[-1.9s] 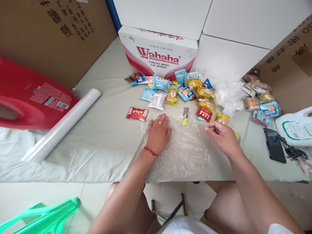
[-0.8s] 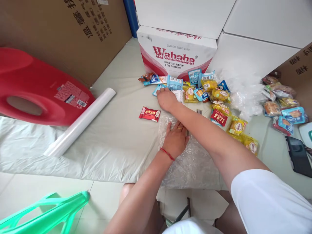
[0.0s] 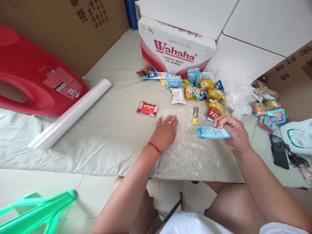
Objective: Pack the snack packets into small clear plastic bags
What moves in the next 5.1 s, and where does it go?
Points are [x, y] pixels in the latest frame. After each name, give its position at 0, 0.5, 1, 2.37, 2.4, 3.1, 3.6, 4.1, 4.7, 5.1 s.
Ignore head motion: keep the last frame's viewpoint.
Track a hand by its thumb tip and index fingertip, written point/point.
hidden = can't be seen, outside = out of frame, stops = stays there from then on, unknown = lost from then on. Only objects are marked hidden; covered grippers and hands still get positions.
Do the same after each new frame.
light blue snack packet: [213, 133] [187, 137] [182, 139] [178, 138] [178, 138] hidden hidden hidden hidden hidden
white snack packet: [178, 96] [178, 96] [178, 96] [188, 136] [188, 136] [201, 137] [199, 138] [196, 135] [189, 138] [188, 136]
clear plastic bag: [188, 148] [188, 149] [188, 149] [188, 149] [188, 149] [187, 143] [189, 135] [192, 138] [186, 133] [187, 133]
left hand: [174, 130]/[179, 121] [169, 128]/[179, 121] [173, 124]/[174, 117] [169, 119]/[176, 120] [174, 121]/[180, 121] [189, 138]/[191, 141] [184, 137]/[193, 140] [184, 138]/[191, 142] [170, 135]/[184, 135] [175, 133]/[167, 128]
right hand: [217, 126]/[219, 130] [196, 131]/[192, 137] [179, 148]/[176, 132] [190, 142]/[182, 129] [190, 141]/[182, 129] [198, 166]/[193, 162] [197, 135]/[193, 136] [205, 157]/[209, 130] [188, 132]/[185, 132] [187, 131]/[185, 132]

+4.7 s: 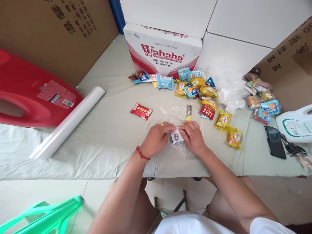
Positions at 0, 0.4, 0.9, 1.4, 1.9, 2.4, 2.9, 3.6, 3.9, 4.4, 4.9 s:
white snack packet: [177, 136] [176, 134] [176, 133] [176, 133] [184, 135] [185, 136] [185, 133] [187, 134] stops
clear plastic bag: [179, 132] [180, 131] [174, 134] [174, 132] [180, 131] [188, 133] [188, 130] [189, 131] [188, 128] stops
left hand: [164, 135]/[177, 133] [168, 133]/[161, 128] [159, 136]/[153, 135] [177, 171]/[178, 177] [177, 136]/[183, 131] [180, 133]/[180, 137] [184, 131]/[181, 138] [182, 132]/[182, 137] [182, 132]/[185, 132] [183, 129]/[185, 131] [183, 128]/[183, 130]
right hand: [181, 130]/[179, 131] [181, 130]/[179, 131] [182, 129]/[181, 132] [180, 128]/[180, 131] [182, 128]/[181, 130] [202, 140]/[202, 140] [177, 113]/[175, 113] [176, 119]/[168, 109] [168, 106]/[166, 106] [159, 110]/[158, 111] [186, 114]/[187, 108]

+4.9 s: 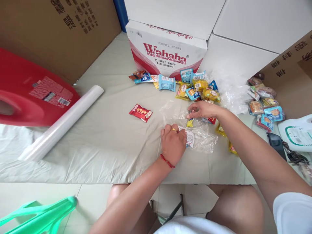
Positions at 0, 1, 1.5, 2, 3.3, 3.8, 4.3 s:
light blue snack packet: hidden [175, 141] [174, 144] hidden [182, 137] [194, 140] [228, 153]
white snack packet: [189, 138] [179, 135] [178, 136] [183, 141] hidden [187, 125] [209, 128]
clear plastic bag: [190, 132] [174, 133] [173, 135] [184, 141] [192, 143] [193, 138] [227, 151]
left hand: [184, 133]/[184, 135] [162, 122]/[162, 119] [164, 128]/[161, 130] [182, 133]/[189, 141] [188, 144]/[192, 140] [184, 133]/[182, 134] unknown
right hand: [187, 118]/[188, 112] [186, 146]/[174, 138] [187, 145]/[174, 138] [188, 155]/[176, 151] [197, 143]/[191, 140] [198, 137]/[196, 133] [216, 146]/[215, 137]

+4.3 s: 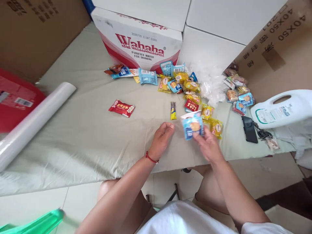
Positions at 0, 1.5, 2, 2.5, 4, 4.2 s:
light blue snack packet: [193, 127] [243, 104] stops
clear plastic bag: [193, 125] [243, 104] stops
right hand: [196, 131]/[196, 123] [238, 106]/[239, 108] unknown

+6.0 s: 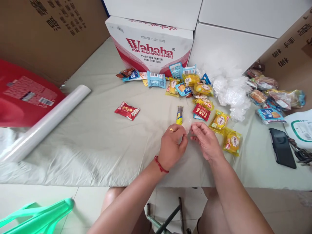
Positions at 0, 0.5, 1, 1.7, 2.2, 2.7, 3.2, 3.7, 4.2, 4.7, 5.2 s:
clear plastic bag: [188, 132] [189, 133] [187, 131] [187, 132] [179, 134] [184, 130] [178, 136] [179, 130] [171, 127] [174, 129] [179, 131]
left hand: [184, 136]/[188, 138] [190, 132]/[187, 129] [186, 129]/[183, 132] [183, 128]/[177, 134] [177, 125]/[172, 134] [171, 123]/[167, 131] [175, 127]/[173, 138] [170, 123]/[166, 131] [154, 113]/[148, 122] [154, 113]/[149, 121] [188, 137]/[185, 134]
right hand: [192, 126]/[191, 127] [189, 130]/[189, 134] [196, 126]/[196, 131] [197, 128]/[197, 128] [186, 137]/[186, 131] [204, 123]/[205, 124] [188, 133]/[184, 130] [192, 131]/[191, 134] [187, 141]/[183, 143] [192, 134]/[192, 131] [187, 137]/[184, 131]

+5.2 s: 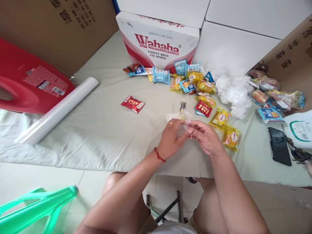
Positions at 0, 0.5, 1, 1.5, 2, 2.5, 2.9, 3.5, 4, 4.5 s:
clear plastic bag: [181, 125] [178, 125] [182, 132] [189, 132] [193, 134] [193, 132] [190, 132] [172, 137] [170, 126] [171, 126]
left hand: [190, 129]/[188, 127] [154, 109]/[154, 115] [161, 116]/[160, 125] [165, 113]/[158, 114] [171, 131]/[165, 123] [172, 125]/[173, 130] [169, 120]/[172, 126] [150, 109]/[152, 116] [146, 108]/[141, 107] [172, 132]/[165, 108]
right hand: [189, 129]/[187, 125] [203, 123]/[202, 120] [206, 126]/[202, 122] [177, 138]/[176, 133] [172, 139]/[170, 134] [172, 136]/[174, 132] [179, 130]/[178, 131] [189, 124]/[191, 125] [195, 122]/[198, 122] [196, 120]/[199, 121]

